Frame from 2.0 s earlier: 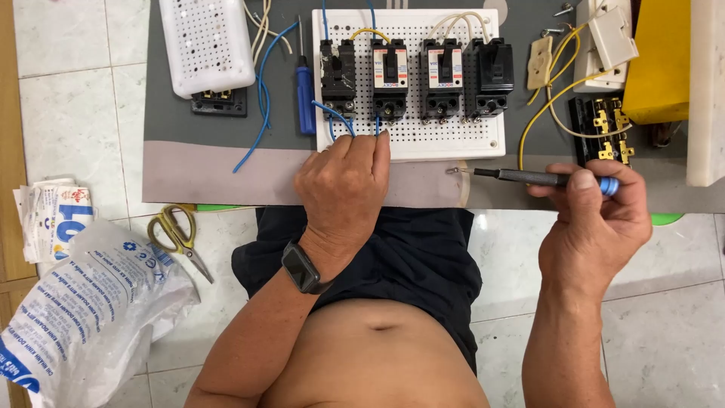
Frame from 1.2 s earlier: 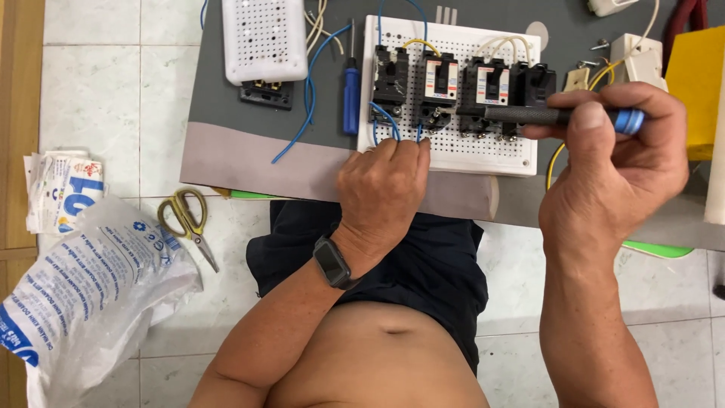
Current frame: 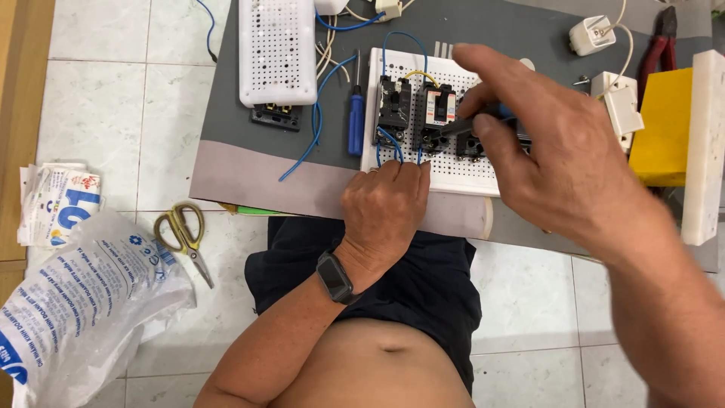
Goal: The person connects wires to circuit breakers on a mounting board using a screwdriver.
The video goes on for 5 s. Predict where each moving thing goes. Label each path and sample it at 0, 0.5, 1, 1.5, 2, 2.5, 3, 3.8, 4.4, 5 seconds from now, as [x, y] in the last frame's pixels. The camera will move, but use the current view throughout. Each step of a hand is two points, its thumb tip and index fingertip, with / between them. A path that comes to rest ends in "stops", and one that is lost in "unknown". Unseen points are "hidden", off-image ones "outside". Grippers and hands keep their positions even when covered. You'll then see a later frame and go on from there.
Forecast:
dark precision screwdriver with blue cap: [469, 122] [449, 112] [445, 115] [447, 117] [446, 120] [441, 112] [447, 115] [454, 110] [455, 116] [445, 116]
right hand: [489, 122]/[461, 53] [460, 87]/[431, 49] [441, 86]/[422, 53] [448, 79]/[435, 63] [461, 94]/[417, 64] [455, 102]/[410, 70] [459, 95]/[427, 68] [471, 102]/[437, 61] [475, 96]/[448, 62] [461, 123]/[415, 98]

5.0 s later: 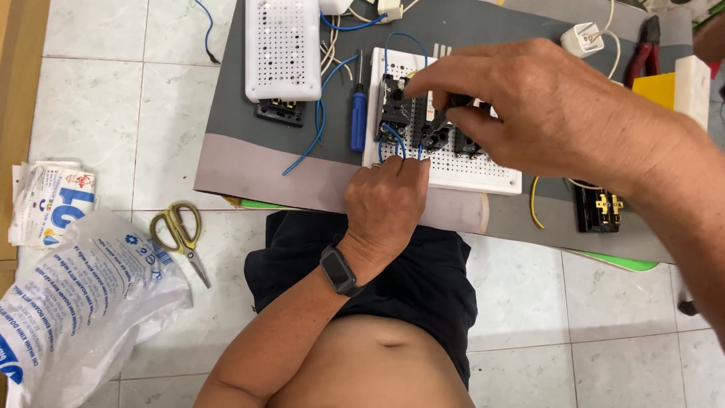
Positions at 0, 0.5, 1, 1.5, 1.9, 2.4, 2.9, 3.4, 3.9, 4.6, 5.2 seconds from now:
dark precision screwdriver with blue cap: [449, 111] [457, 114] [465, 116] hidden hidden hidden hidden [478, 99] [563, 113] [566, 188] [565, 191]
blue-handled screwdriver: [358, 111] [358, 111] [358, 111] hidden hidden hidden hidden [373, 104] [351, 100] [478, 91] [530, 95]
longer blue breaker wire: [419, 155] [418, 152] [398, 195] stops
shorter blue breaker wire: [398, 137] [391, 147] [400, 172] stops
left hand: [411, 164]/[410, 180] [416, 168]/[411, 157] [451, 311]/[425, 291] [355, 138]/[369, 104] [462, 127]/[463, 118] [412, 140]/[469, 91] [415, 137]/[435, 113] [369, 128]/[368, 97] [348, 107]/[356, 78] [469, 104]/[484, 97] [512, 114]/[578, 81]
right hand: [464, 117]/[420, 93] [457, 103]/[414, 71] [488, 106]/[450, 70] [438, 81]/[464, 81] [484, 86]/[489, 79] [510, 128]/[468, 99] [477, 105]/[447, 110] [480, 91]/[474, 57] [574, 116]/[593, 86] [569, 205]/[572, 199] [600, 170]/[614, 138]

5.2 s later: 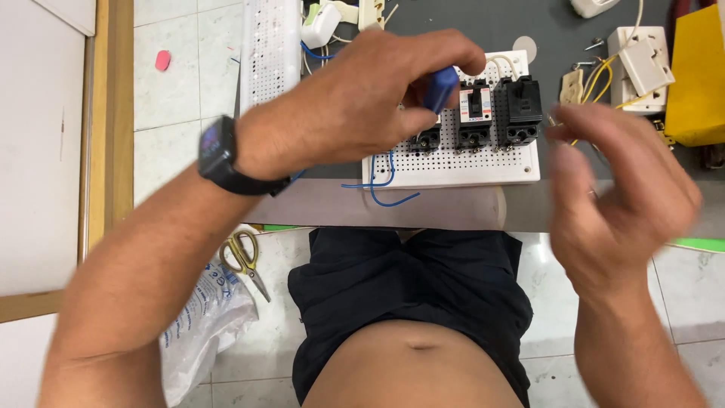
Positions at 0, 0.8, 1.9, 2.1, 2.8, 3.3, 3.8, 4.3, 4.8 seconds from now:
dark precision screwdriver with blue cap: [572, 170] [557, 178] stops
blue-handled screwdriver: [438, 93] [419, 93] [418, 88] [426, 96] [432, 80] [413, 91] [418, 87] [413, 91] [413, 98]
longer blue breaker wire: [384, 204] [384, 204] [384, 204] [384, 204] [408, 168] [398, 170] [401, 155] [403, 153] [401, 143]
shorter blue breaker wire: [385, 184] [385, 184] [385, 184] [385, 184] [382, 164] [362, 160] [371, 150] [371, 145] [375, 133]
left hand: [435, 112]/[480, 68] [380, 160]/[369, 97] [408, 151]/[383, 70] [330, 132]/[322, 99] [404, 181]/[392, 193] [393, 184]/[391, 182] [395, 172]/[394, 180] [398, 171]/[397, 173] [398, 152]/[398, 161]
right hand: [560, 147]/[562, 112] [406, 91]/[399, 78] [415, 93]/[389, 61] [435, 97]/[402, 67] [426, 84]/[426, 53] [421, 86]/[387, 61] [424, 84]/[400, 53] [420, 94]/[395, 75] [433, 99]/[385, 92]

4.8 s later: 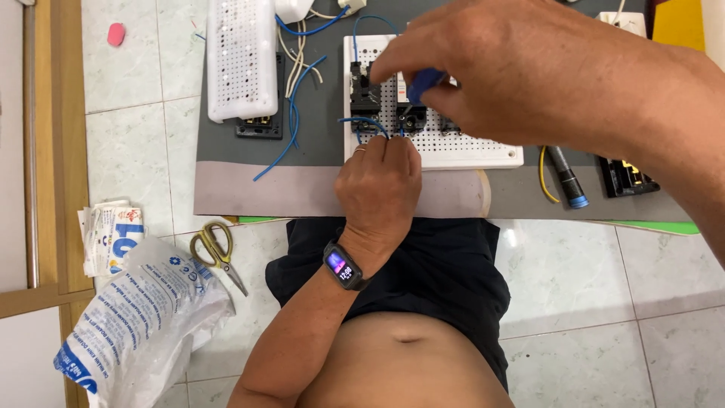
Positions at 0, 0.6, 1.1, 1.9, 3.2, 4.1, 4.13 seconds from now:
blue-handled screwdriver: [421, 84] [418, 76] [409, 84] [422, 68] [425, 61] stops
right hand: [443, 86]/[391, 78] [434, 80]/[420, 73] [426, 77]/[365, 80] [431, 67]/[390, 30] [402, 47]/[478, 41] [412, 60]/[442, 52] [409, 56]/[449, 48]

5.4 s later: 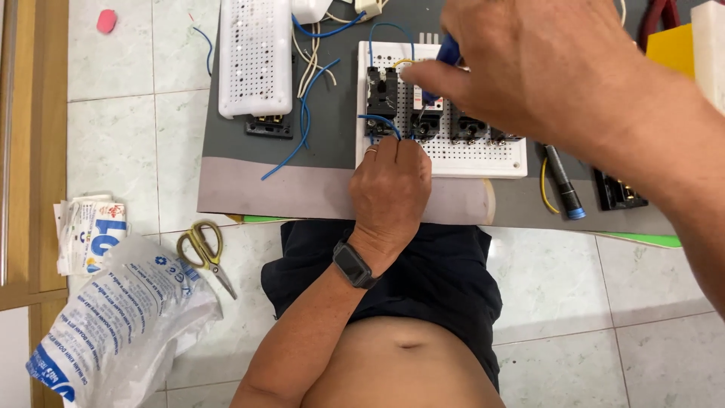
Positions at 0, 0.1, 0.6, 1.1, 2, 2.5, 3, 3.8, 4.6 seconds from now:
blue-handled screwdriver: [443, 62] [437, 57] [434, 69] [438, 67] [435, 76] [438, 69] [449, 76] [450, 67] [570, 203]
longer blue breaker wire: [411, 136] [411, 136] hidden hidden [407, 137] [406, 142] [406, 159] [409, 156] [412, 180]
shorter blue breaker wire: [386, 121] [386, 121] [386, 122] [387, 119] [384, 123] [383, 126] [380, 142] [381, 142] [420, 139]
left hand: [406, 151]/[408, 157] [405, 150]/[408, 158] [405, 150]/[408, 157] [406, 149]/[407, 157] [401, 152]/[404, 164] [406, 158]/[404, 162] [399, 171]/[394, 168] [400, 169]/[398, 167] [418, 160]/[417, 156]
right hand: [420, 57]/[486, 44] [413, 59]/[448, 15] [441, 58]/[445, 32] [425, 48]/[470, 48] [450, 62]/[451, 37] [421, 58]/[460, 39] [451, 78]/[469, 58] [437, 61]/[478, 62] [607, 213]/[599, 205]

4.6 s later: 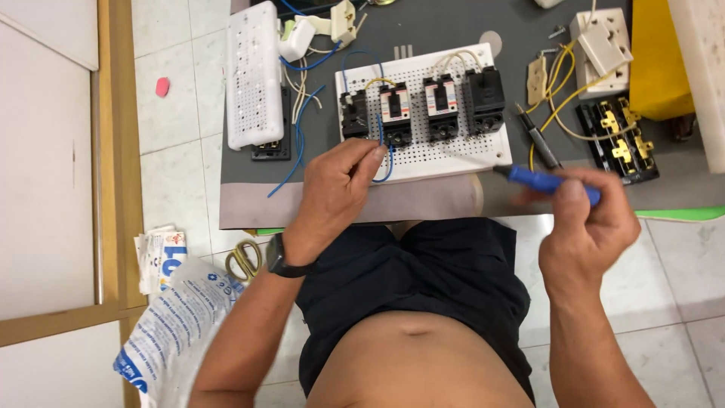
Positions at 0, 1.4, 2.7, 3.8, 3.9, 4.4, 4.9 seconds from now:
blue-handled screwdriver: [532, 180] [483, 146] [402, 104] [400, 114] [415, 104] [408, 115] [416, 109]
shorter blue breaker wire: [381, 136] [373, 148] [364, 137] [364, 143] [363, 143] stops
left hand: [380, 154]/[381, 152] [375, 158]/[369, 162] [363, 155]/[360, 159] [363, 159]/[360, 162] stops
right hand: [568, 186]/[561, 180] [502, 132]/[505, 138] [409, 99]/[404, 98] [402, 117]/[377, 88] [390, 98]/[415, 91] [417, 122]/[387, 92] [408, 104]/[394, 81]

